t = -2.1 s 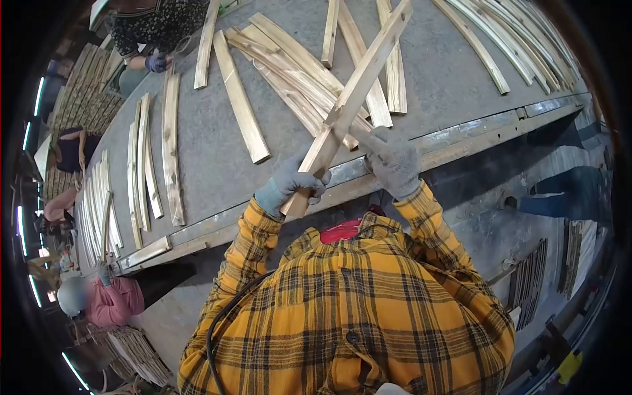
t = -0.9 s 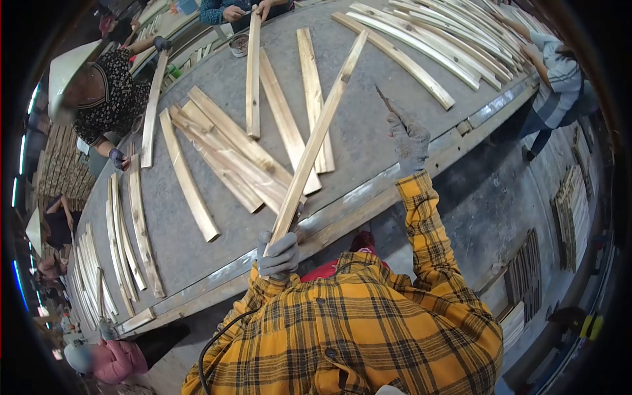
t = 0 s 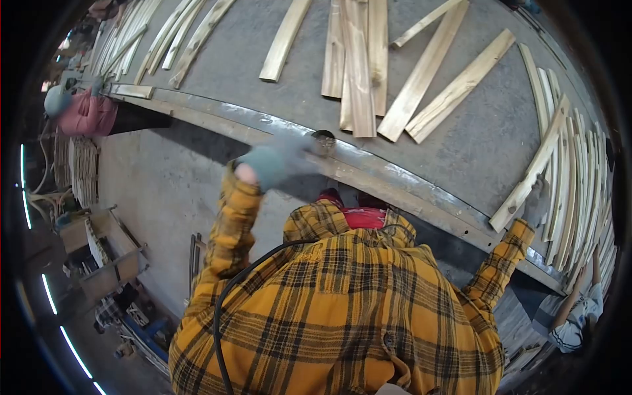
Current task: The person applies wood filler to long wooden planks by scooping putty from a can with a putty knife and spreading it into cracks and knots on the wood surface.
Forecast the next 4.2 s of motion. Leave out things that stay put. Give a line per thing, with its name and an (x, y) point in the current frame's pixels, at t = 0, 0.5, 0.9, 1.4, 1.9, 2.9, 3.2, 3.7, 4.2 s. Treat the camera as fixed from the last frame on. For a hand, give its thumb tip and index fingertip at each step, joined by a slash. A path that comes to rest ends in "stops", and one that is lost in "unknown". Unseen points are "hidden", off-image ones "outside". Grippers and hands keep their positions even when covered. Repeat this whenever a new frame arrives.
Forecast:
long wooden plank with knots: (538, 163) (549, 150) stops
narrow putty knife: hidden hidden (499, 130) (529, 177) (508, 203) (480, 200) (379, 96) (213, 32) (454, 79)
small brown putty cup: (322, 143) (318, 140) (345, 114) (448, 100) (450, 102) (381, 74) (269, 60) (188, 106) (273, 80)
long pale wooden plank: (462, 87) (462, 87) (504, 106) (531, 139) (519, 152) (489, 91) (331, 25) (193, 14) (197, 11)
long pale wooden plank: (425, 71) (425, 71) (425, 71) (425, 71) (425, 71) (425, 71) (425, 71) (425, 71) (461, 66)
left hand: (325, 173)/(318, 153) (333, 148)/(317, 129) (360, 127)/(347, 99) (449, 115)/(455, 86) (449, 114)/(450, 87) (388, 94)/(386, 56) (289, 72)/(267, 39) (208, 104)/(185, 90) (292, 89)/(276, 65)
right hand: (538, 182)/(538, 175) (441, 101)/(464, 119) (483, 132)/(506, 127) (524, 174)/(512, 166) (501, 202)/(489, 197) (458, 192)/(468, 183) (356, 100)/(362, 100) (205, 33)/(217, 31) (435, 83)/(467, 90)

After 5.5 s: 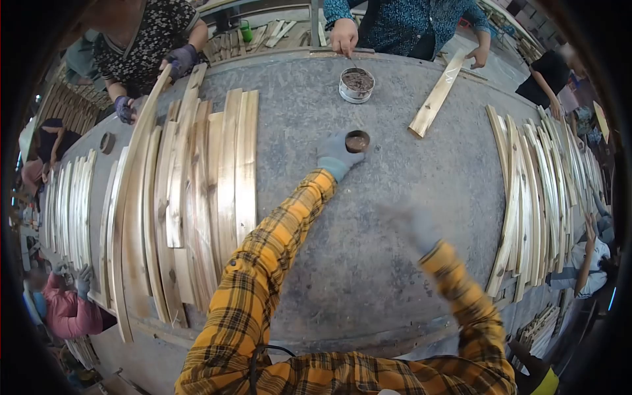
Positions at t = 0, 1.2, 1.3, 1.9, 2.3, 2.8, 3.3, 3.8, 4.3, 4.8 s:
narrow putty knife: (385, 210) (366, 90) (366, 93) (368, 110) (366, 128) (369, 139) (403, 136) (361, 107) (371, 116) (374, 123)
white can of wood filler: (357, 86) (355, 85) (355, 86) (359, 94) (357, 94) (344, 102) (345, 98) (342, 99) (359, 101) (363, 102)
left hand: (364, 156)/(351, 132) (365, 106)/(344, 79) (367, 108)/(345, 80) (366, 114)/(352, 82) (365, 115)/(351, 83) (361, 127)/(329, 98) (361, 120)/(329, 90) (356, 120)/(341, 89) (359, 118)/(360, 97) (356, 114)/(365, 106)
right hand: (393, 219)/(382, 206) (373, 95)/(370, 91) (372, 98)/(369, 95) (372, 111)/(370, 109) (386, 145)/(380, 130) (380, 154)/(376, 139) (408, 145)/(406, 135) (366, 115)/(364, 110) (383, 124)/(374, 118) (393, 133)/(382, 124)

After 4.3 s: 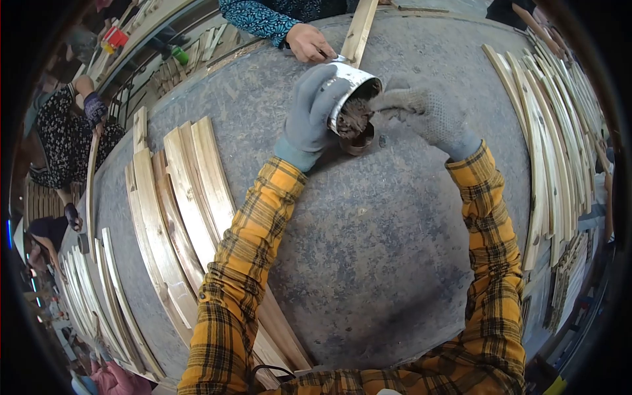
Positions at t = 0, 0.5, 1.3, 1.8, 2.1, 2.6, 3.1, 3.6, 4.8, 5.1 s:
narrow putty knife: (369, 105) (379, 114) (374, 119) (371, 105) (368, 116) (374, 134) (372, 150) (363, 131) (351, 154) (349, 157)
white can of wood filler: (351, 97) (346, 92) (336, 87) (330, 88) (336, 90) (324, 76) (309, 69) (333, 71) (303, 74) (136, 128)
left hand: (353, 111)/(346, 83) (346, 105)/(359, 94) (342, 102)/(354, 93) (340, 104)/(350, 97) (347, 106)/(357, 100) (338, 96)/(350, 94) (319, 89)/(333, 87) (335, 96)/(353, 97) (310, 92)/(281, 64) (283, 73)/(271, 68)
right hand: (391, 112)/(376, 106) (410, 121)/(391, 113) (395, 128)/(386, 118) (396, 120)/(382, 112) (383, 127)/(372, 111) (395, 146)/(384, 138) (386, 167)/(385, 157) (381, 153)/(382, 145) (381, 171)/(366, 152) (375, 175)/(370, 159)

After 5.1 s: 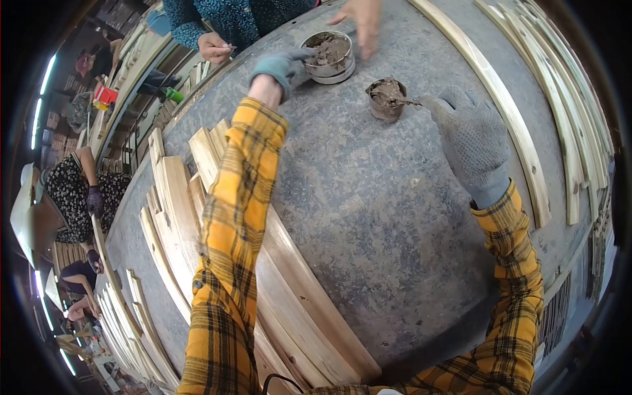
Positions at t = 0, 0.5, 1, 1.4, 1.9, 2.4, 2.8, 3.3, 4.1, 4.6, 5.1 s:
narrow putty knife: (410, 102) (410, 104) (485, 205) outside outside outside outside outside outside outside outside
small brown putty cup: (386, 101) (387, 97) (380, 188) (312, 388) outside outside outside outside outside outside outside
left hand: (312, 41)/(298, 46) (406, 110)/(361, 95) (402, 239)/(379, 178) outside outside outside outside outside outside outside outside
right hand: (443, 115)/(432, 99) (429, 126)/(419, 105) (502, 237)/(498, 212) outside outside outside outside outside outside stops

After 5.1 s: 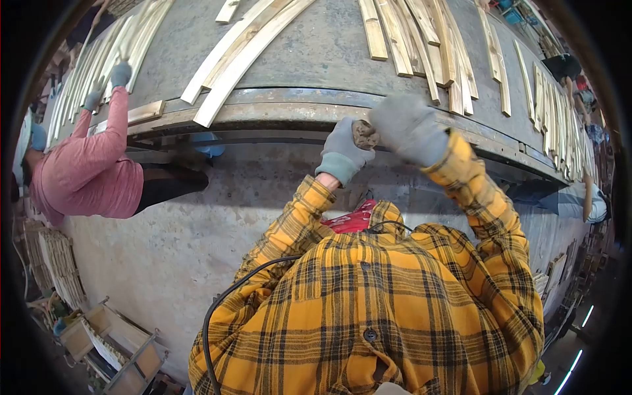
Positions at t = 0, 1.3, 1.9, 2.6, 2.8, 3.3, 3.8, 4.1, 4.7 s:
narrow putty knife: (371, 131) (378, 134) (376, 126) (369, 122) (362, 129) (363, 130) (364, 132) (360, 134) (351, 138)
small brown putty cup: (364, 134) (367, 138) (366, 133) (359, 136) (358, 136) (351, 142) (352, 138) (349, 135) (350, 144)
left hand: (371, 149)/(357, 129) (372, 159)/(359, 127) (375, 155)/(367, 125) (368, 157)/(358, 129) (371, 153)/(352, 130) (363, 161)/(353, 131) (360, 167)/(366, 137) (362, 155)/(348, 132) (360, 164)/(356, 132)
right hand: (382, 139)/(383, 136) (388, 134)/(391, 132) (396, 137)/(393, 129) (385, 124)/(385, 121) (378, 138)/(380, 134) (366, 147)/(364, 145) (382, 135)/(384, 128) (364, 136)/(367, 134) (377, 139)/(371, 130)

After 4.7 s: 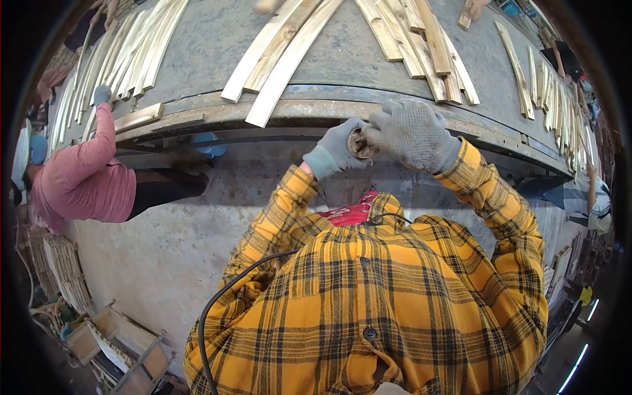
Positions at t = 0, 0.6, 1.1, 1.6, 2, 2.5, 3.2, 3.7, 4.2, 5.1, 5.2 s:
narrow putty knife: (363, 139) (377, 135) (386, 133) (386, 143) (396, 141) (412, 145) (433, 150) (501, 113) (459, 89) (423, 84) (429, 86)
small brown putty cup: (360, 143) (366, 130) (379, 133) (378, 142) (387, 140) (388, 131) (436, 130) (465, 69) (407, 71) (418, 75) (418, 75)
long wooden plank with chalk cross: (287, 56) (287, 56) (287, 56) (287, 56) (287, 56) (287, 56) (287, 56) (287, 56) (287, 56) (365, 21) (374, 19)
left hand: (371, 164)/(366, 130) (378, 147)/(363, 124) (382, 145)/(369, 121) (382, 162)/(372, 132) (391, 161)/(378, 131) (386, 136)/(374, 121) (429, 145)/(420, 118) (447, 87)/(430, 67) (387, 98)/(366, 80) (280, 154)/(264, 124) (289, 154)/(272, 125)
right hand: (390, 140)/(383, 131) (379, 145)/(382, 144) (399, 130)/(401, 131) (402, 143)/(398, 141) (408, 147)/(413, 142) (390, 154)/(393, 153) (446, 159)/(440, 163) (500, 123)/(501, 125) (458, 82)/(469, 75) (438, 91)/(431, 86) (441, 91)/(439, 91)

